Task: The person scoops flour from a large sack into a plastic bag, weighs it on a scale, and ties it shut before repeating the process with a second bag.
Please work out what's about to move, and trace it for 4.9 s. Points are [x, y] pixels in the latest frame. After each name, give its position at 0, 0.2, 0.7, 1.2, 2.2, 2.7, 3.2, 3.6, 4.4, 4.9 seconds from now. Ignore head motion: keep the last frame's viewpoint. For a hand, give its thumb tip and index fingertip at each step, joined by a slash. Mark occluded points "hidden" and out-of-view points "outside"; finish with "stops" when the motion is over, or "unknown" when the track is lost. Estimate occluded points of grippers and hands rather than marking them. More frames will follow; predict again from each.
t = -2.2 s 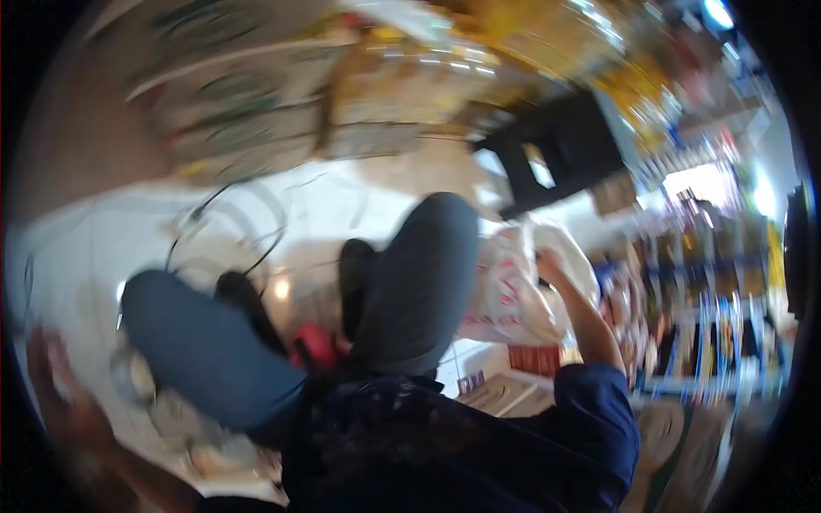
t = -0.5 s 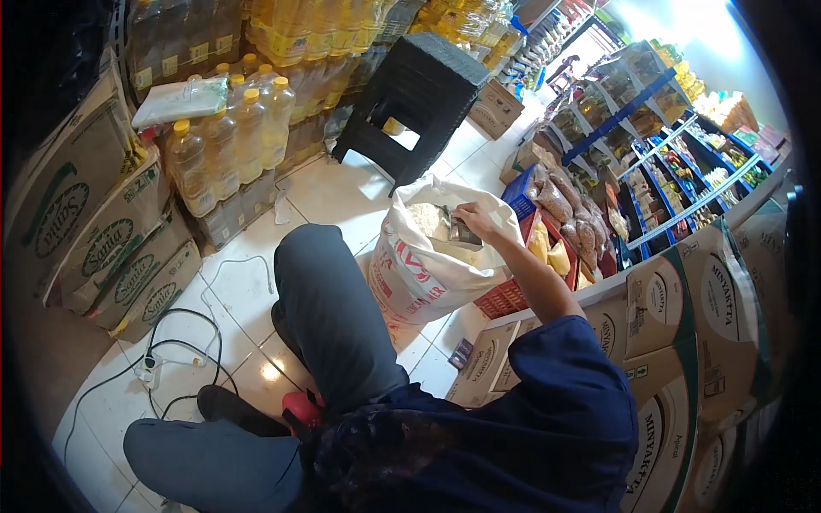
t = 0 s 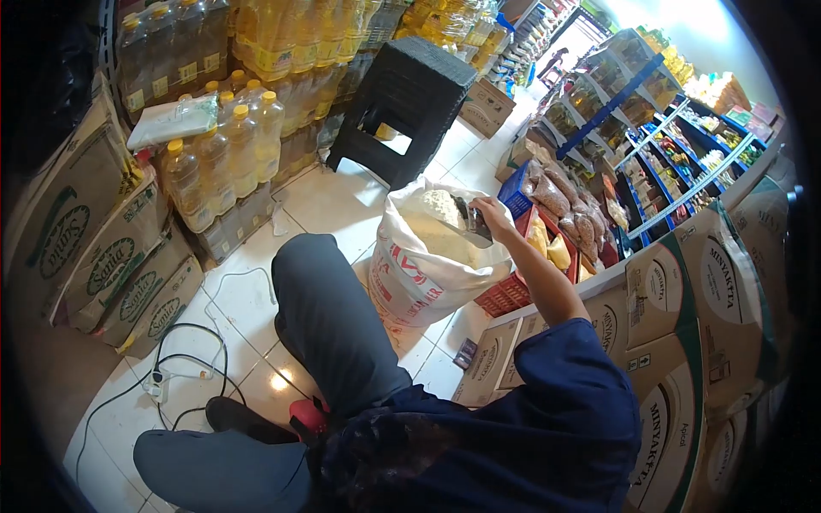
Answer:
metal flour scoop: hidden hidden [367, 132] [56, 305] hidden hidden hidden [281, 38] [474, 237] [443, 237]

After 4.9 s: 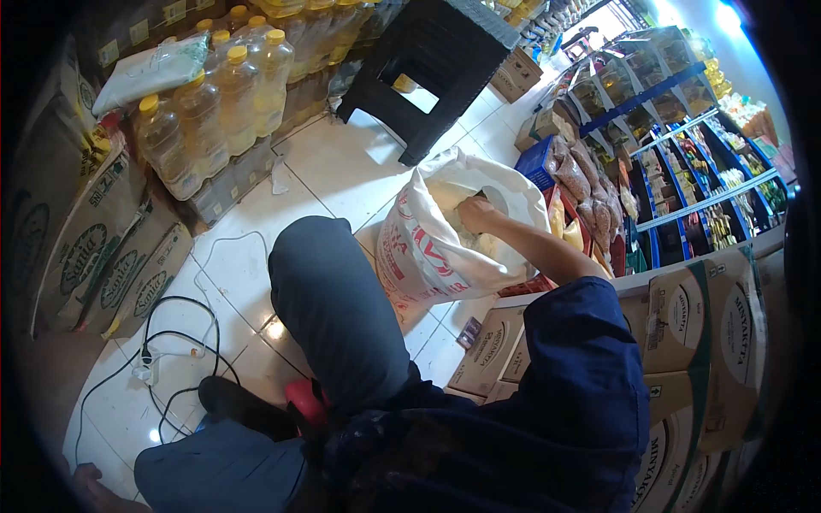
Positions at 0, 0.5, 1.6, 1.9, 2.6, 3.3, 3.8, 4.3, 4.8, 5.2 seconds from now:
metal flour scoop: [467, 214] [452, 208] [474, 212] [473, 208] [478, 207] [499, 179] [513, 159] [507, 173] [484, 129] [187, 82]
right hand: [470, 222]/[472, 218] [448, 211]/[452, 209] [476, 201]/[480, 206] [480, 200]/[483, 208] [493, 198]/[499, 208] [511, 186]/[517, 199] [535, 148]/[534, 156] [527, 161]/[526, 170] [513, 107]/[511, 124] [217, 15]/[221, 23]

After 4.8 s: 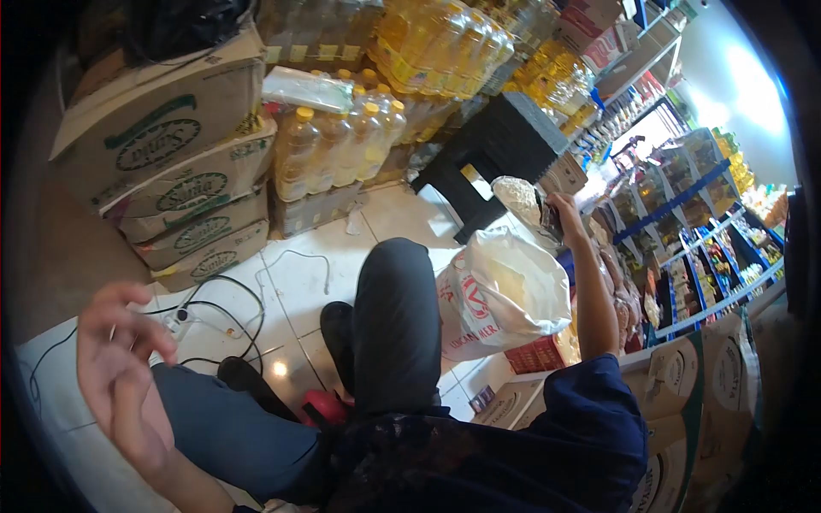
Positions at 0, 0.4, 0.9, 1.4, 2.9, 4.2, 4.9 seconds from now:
metal flour scoop: [529, 208] [368, 115] [51, 366] [95, 470] [272, 191] [300, 212] [292, 213]
right hand: [550, 195]/[547, 206] [404, 87]/[401, 91] unknown

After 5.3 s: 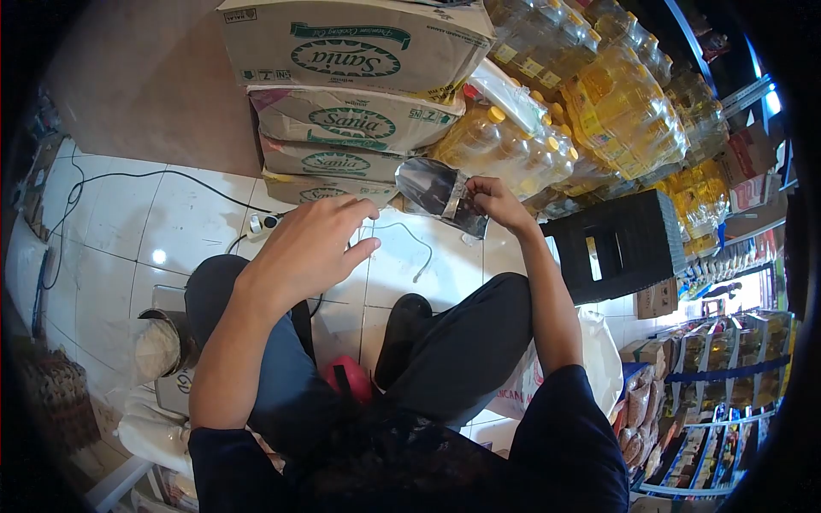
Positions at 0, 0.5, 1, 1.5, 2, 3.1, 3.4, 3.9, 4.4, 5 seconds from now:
metal flour scoop: [441, 195] [442, 194] [441, 193] [441, 193] [443, 191] [440, 200] [500, 171] [618, 358] [584, 378] [572, 386]
left hand: [373, 243]/[368, 218] [372, 244]/[367, 220] [369, 246]/[364, 220] [365, 246]/[361, 219] [366, 244]/[359, 219] [364, 246]/[358, 220] [363, 248]/[368, 219] [363, 252]/[372, 224] [353, 249]/[362, 224] [356, 254]/[361, 226]
right hand: [473, 197]/[465, 200] [472, 196]/[464, 198] [468, 195]/[463, 198] [468, 189]/[465, 199] [469, 189]/[464, 197] [461, 190]/[469, 207] [544, 164]/[533, 189] [633, 359]/[633, 360] [566, 384]/[567, 380] [563, 381]/[569, 381]

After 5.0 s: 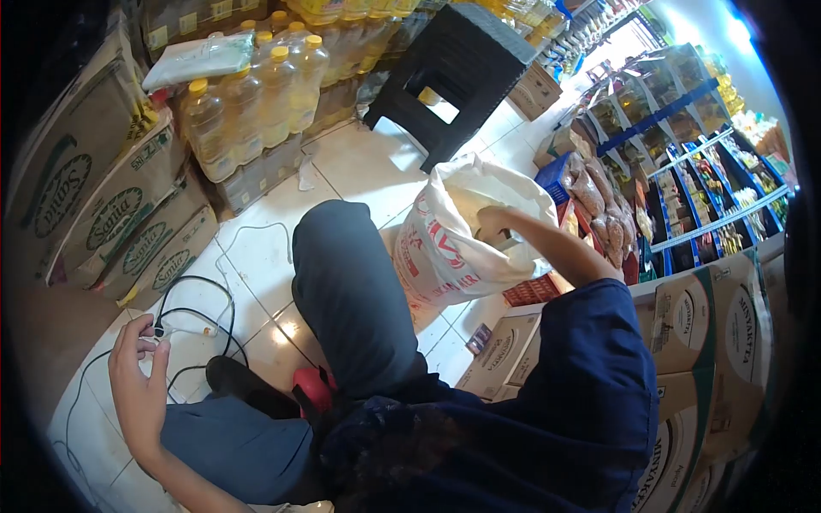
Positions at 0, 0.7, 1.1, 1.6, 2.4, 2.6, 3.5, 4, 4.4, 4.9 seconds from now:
metal flour scoop: [500, 235] [487, 219] [473, 210] [471, 205] [483, 213] [482, 213] [499, 188] [499, 161] [392, 81] hidden
right hand: [487, 236]/[494, 232] [478, 212]/[485, 211] [465, 206]/[471, 204] [462, 202]/[470, 197] [488, 207]/[493, 212] [495, 205]/[499, 211] [517, 173]/[517, 183] [527, 142]/[523, 157] [446, 30]/[438, 61] unknown

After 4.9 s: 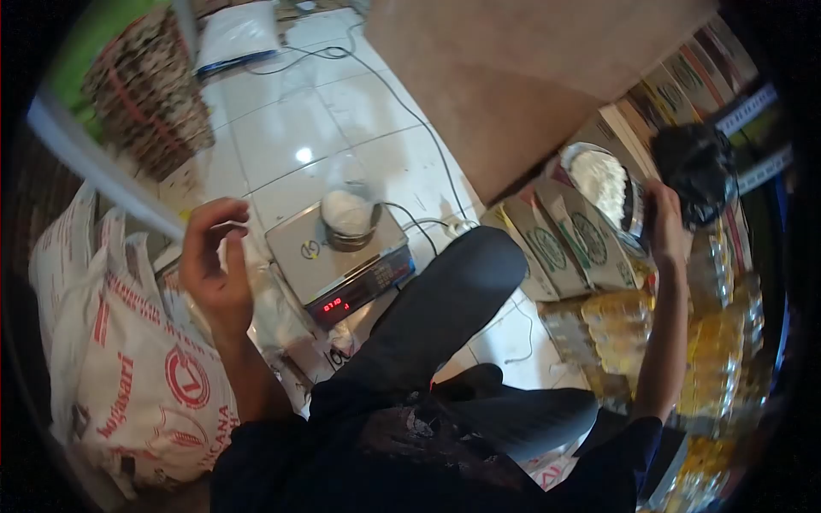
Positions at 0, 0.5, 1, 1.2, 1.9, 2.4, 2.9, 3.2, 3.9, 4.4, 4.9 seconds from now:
metal flour scoop: [608, 192] [413, 137] [397, 103] [409, 98] [696, 252] outside [552, 499] [551, 484] [560, 495] [565, 498] [564, 505]
clear plastic bag of flour: [346, 208] [366, 188] [365, 199] [361, 200] [358, 204] [358, 204] hidden hidden hidden hidden hidden
left hand: [237, 229]/[237, 204] [342, 197]/[343, 177] [346, 192]/[346, 189] [346, 193]/[345, 191] [389, 179]/[385, 160] [398, 148]/[402, 128] [581, 221]/[589, 209] [589, 252]/[600, 244] [582, 242]/[591, 240] stops
right hand: [655, 182]/[642, 191] [439, 105]/[443, 112] [356, 139]/[359, 138] [364, 133]/[367, 131] [722, 265]/[723, 252] outside [560, 495]/[559, 499] [559, 481]/[554, 486] [568, 492]/[559, 496] [570, 510]/outside outside

